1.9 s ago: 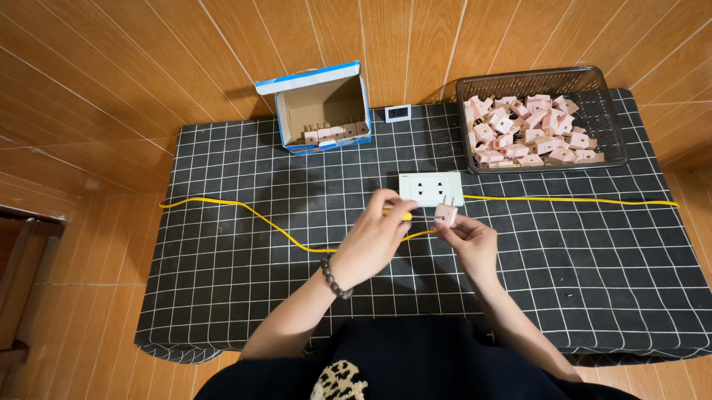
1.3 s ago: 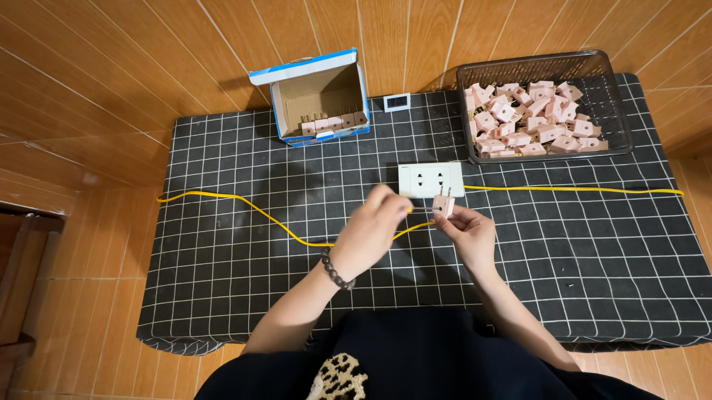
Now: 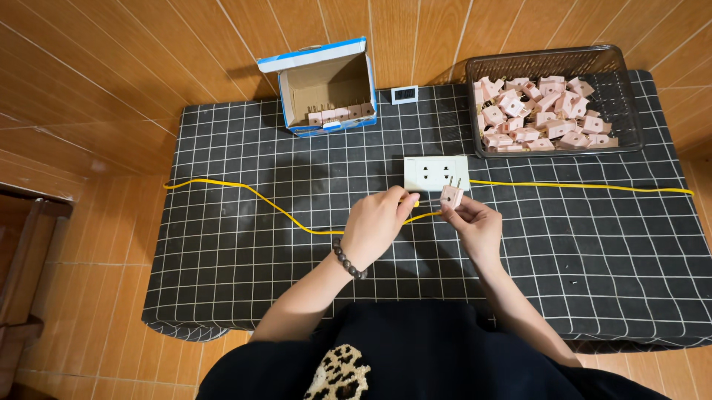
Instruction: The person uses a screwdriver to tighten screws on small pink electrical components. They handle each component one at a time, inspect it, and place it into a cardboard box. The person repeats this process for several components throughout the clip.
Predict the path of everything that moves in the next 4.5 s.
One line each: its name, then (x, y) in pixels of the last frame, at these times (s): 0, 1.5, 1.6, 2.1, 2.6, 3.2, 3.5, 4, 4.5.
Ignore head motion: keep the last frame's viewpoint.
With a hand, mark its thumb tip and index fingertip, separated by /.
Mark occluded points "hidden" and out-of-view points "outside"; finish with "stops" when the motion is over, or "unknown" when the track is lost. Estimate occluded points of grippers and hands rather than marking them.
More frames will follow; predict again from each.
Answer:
yellow-handled screwdriver: (415, 203) (371, 206) stops
pink plug body: (451, 198) (444, 199) (444, 198) (447, 195) (446, 195) (441, 199) (444, 204) (446, 217) (447, 214)
pink plug cover: (449, 197) (440, 196) (439, 195) (424, 251) stops
brass plug pin: hidden hidden hidden hidden hidden hidden hidden (439, 201) (431, 184)
left hand: (415, 200)/(406, 201) (438, 213)/(444, 181) (440, 213)/(443, 180) (424, 261)/(426, 242) (435, 212)/(428, 190) (427, 208)/(434, 195) (433, 206)/(437, 199) (435, 209)/(433, 209) (427, 189)/(426, 192)
right hand: (440, 207)/(448, 195) (452, 201)/(441, 192) (452, 200)/(441, 191) (457, 196)/(447, 188) (455, 199)/(445, 186) (442, 206)/(446, 204) (433, 214)/(434, 209) (443, 207)/(444, 207) (434, 218)/(434, 219)

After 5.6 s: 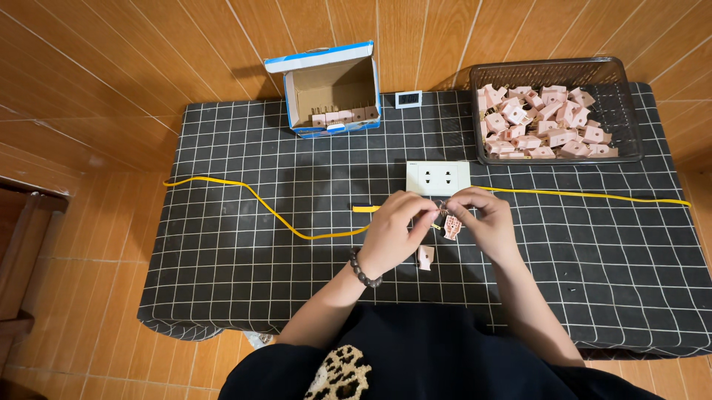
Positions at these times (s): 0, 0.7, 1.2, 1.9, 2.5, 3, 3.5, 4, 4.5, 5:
pink plug body: (452, 227) (452, 227) (456, 226) (467, 230) (466, 228) (453, 234) (448, 240) (448, 236) (467, 208) (471, 208)
brass plug pin: (443, 208) (450, 201) (450, 201) (431, 200) (443, 216) (444, 226) (447, 235) (444, 224) (458, 193) (463, 192)
left hand: (432, 212)/(437, 210) (426, 232)/(428, 231) (445, 215)/(450, 210) (429, 217)/(433, 210) (432, 214)/(433, 213) (433, 225)/(442, 221) (433, 227)/(438, 233) (435, 222)/(438, 227) (359, 219)/(367, 207) (368, 222)/(368, 219)
right hand: (445, 206)/(445, 206) (458, 201)/(462, 196) (451, 230)/(461, 217) (456, 235)/(467, 222) (456, 236)/(449, 214) (447, 238)/(440, 216) (448, 254)/(435, 227) (442, 234)/(429, 222) (463, 203)/(454, 193) (467, 204)/(461, 187)

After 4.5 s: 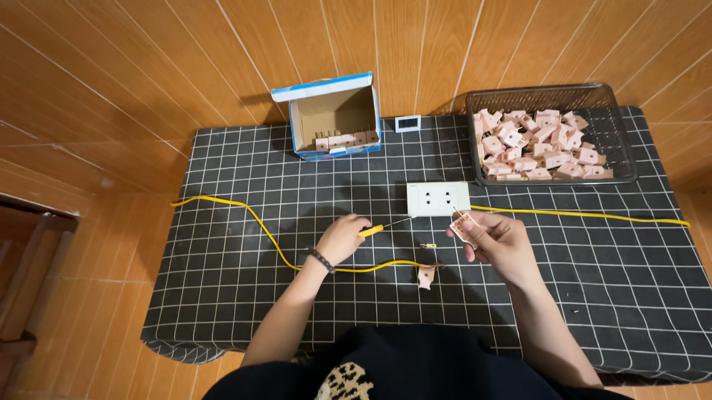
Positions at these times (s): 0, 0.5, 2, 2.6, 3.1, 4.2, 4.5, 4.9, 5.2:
yellow-handled screwdriver: (376, 229) (366, 239) hidden hidden (422, 230) (435, 239) (433, 234) hidden (379, 213)
pink plug body: (465, 229) (468, 229) (455, 238) (463, 237) hidden hidden hidden (461, 224) (491, 221)
brass plug pin: (458, 213) (462, 213) hidden hidden hidden hidden hidden hidden (495, 206)
left hand: (363, 239)/(370, 227) (370, 242)/(371, 239) (438, 258)/(427, 265) (447, 254)/(451, 251) (438, 243)/(455, 209) (443, 244)/(486, 227) (431, 245)/(462, 194) (409, 218)/(425, 195) (381, 218)/(385, 209)
right hand: (463, 223)/(454, 214) (466, 224)/(460, 208) (453, 244)/(452, 218) (455, 241)/(453, 218) (457, 235)/(455, 212) (454, 240)/(456, 218) (457, 236)/(455, 212) (469, 230)/(471, 207) (489, 216)/(496, 194)

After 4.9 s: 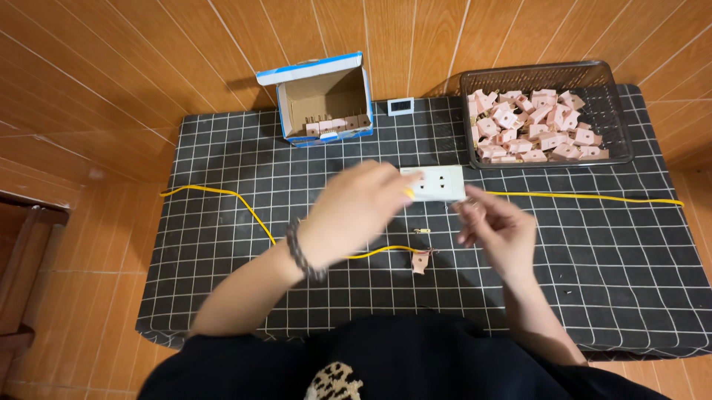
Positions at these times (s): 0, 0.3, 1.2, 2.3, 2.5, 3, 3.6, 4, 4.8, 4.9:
yellow-handled screwdriver: (408, 193) (372, 197) (384, 199) (384, 199) (384, 199) (384, 199) (384, 199) (376, 210) (370, 218) (369, 214)
pink plug body: (458, 208) (489, 204) (475, 215) (456, 235) (457, 234) (458, 237) (459, 237) (457, 238) (469, 221) (472, 220)
brass plug pin: (423, 231) (423, 231) hidden (448, 233) (449, 232) (449, 234) (447, 234) (446, 235) (456, 218) (460, 216)
brass plug pin: hidden (492, 189) (475, 204) (451, 223) (452, 222) (450, 226) (452, 227) (450, 228) (465, 209) (469, 208)
left hand: (405, 203)/(421, 178) (377, 203)/(381, 194) (417, 224)/(419, 224) (435, 227)/(440, 233) (434, 229)/(441, 236) (436, 239)/(441, 243) (439, 235)/(440, 238) (438, 235)/(439, 241) (360, 238)/(367, 219) (354, 233)/(362, 219)
right hand: (466, 214)/(468, 190) (487, 199)/(493, 177) (466, 230)/(468, 194) (456, 238)/(445, 216) (457, 239)/(445, 215) (454, 243)/(442, 221) (458, 253)/(446, 220) (457, 254)/(446, 220) (462, 228)/(460, 202) (465, 225)/(463, 199)

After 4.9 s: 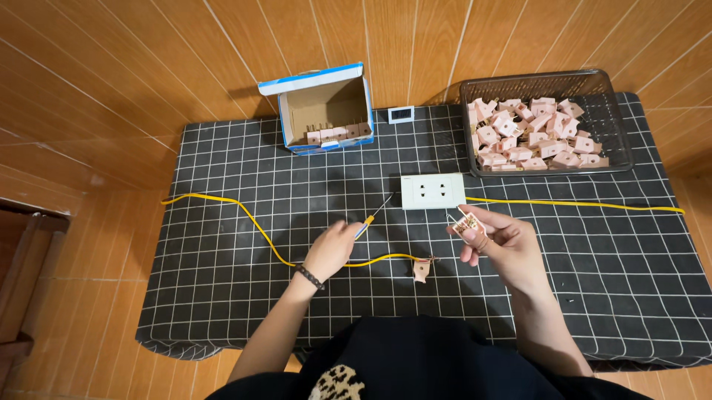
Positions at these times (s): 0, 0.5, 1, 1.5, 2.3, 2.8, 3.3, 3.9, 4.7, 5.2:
yellow-handled screwdriver: (367, 222) (355, 223) (404, 264) (416, 260) (427, 255) (433, 273) (437, 251) (429, 238) (432, 236) (426, 239)
brass plug pin: (457, 224) (458, 220) (459, 215) (459, 212) (460, 207) (461, 207) (457, 207) (457, 205) (460, 204) (452, 205)
left hand: (353, 239)/(361, 226) (351, 236)/(361, 220) (401, 269)/(409, 251) (413, 264)/(420, 258) (436, 255)/(422, 251) (440, 252)/(486, 249) (435, 240)/(474, 230) (423, 237)/(461, 216) (418, 235)/(478, 222) (430, 241)/(471, 229)
right hand: (463, 233)/(461, 207) (466, 233)/(466, 205) (467, 230)/(472, 200) (467, 229)/(474, 200) (466, 227)/(476, 197) (465, 226)/(476, 197) (465, 226)/(475, 198) (464, 226)/(473, 199) (470, 222)/(476, 197) (458, 225)/(467, 198)

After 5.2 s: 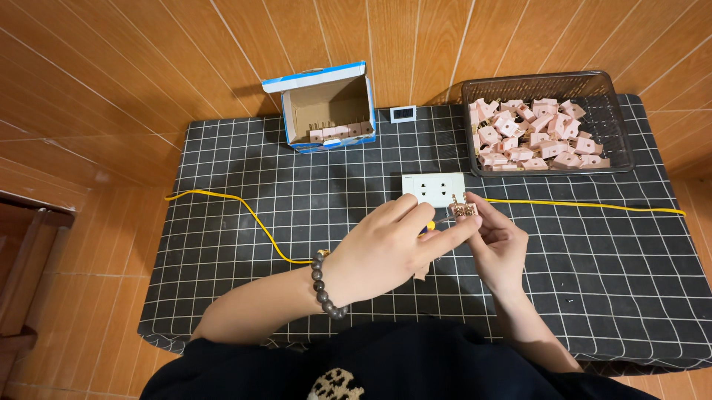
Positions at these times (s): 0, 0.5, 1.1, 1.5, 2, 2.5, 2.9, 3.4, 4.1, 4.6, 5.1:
yellow-handled screwdriver: (431, 226) (360, 220) stops
pink plug body: (464, 213) (495, 194) (469, 204) (462, 206) (454, 217) (454, 218) (458, 215) (494, 198) (461, 217) (449, 215) (444, 215)
pink plug cover: (422, 272) (422, 272) (423, 261) (427, 279) (453, 221) (451, 223) (456, 217) (496, 200) (459, 221) (444, 222) (438, 220)
brass plug pin: (455, 201) (486, 181) (461, 190) (455, 191) hidden hidden hidden hidden hidden hidden hidden
brass plug pin: (467, 200) (496, 179) (472, 189) (467, 190) hidden hidden hidden hidden hidden hidden hidden
left hand: (433, 235)/(474, 223) (365, 226)/(369, 213) (429, 276)/(423, 264) (431, 289)/(428, 271) (458, 240)/(456, 214) (458, 239)/(455, 215) (458, 233)/(459, 214) (450, 216)/(448, 213) (450, 207)/(455, 206) (436, 220)/(442, 211) (434, 217)/(435, 212)
right hand: (461, 221)/(470, 195) (492, 194)/(490, 176) (487, 200)/(467, 182) (478, 206)/(461, 182) (466, 219)/(453, 195) (465, 222)/(454, 195) (458, 220)/(458, 195) (497, 199)/(492, 187) (461, 219)/(463, 205) (448, 219)/(451, 204) (438, 224)/(440, 209)

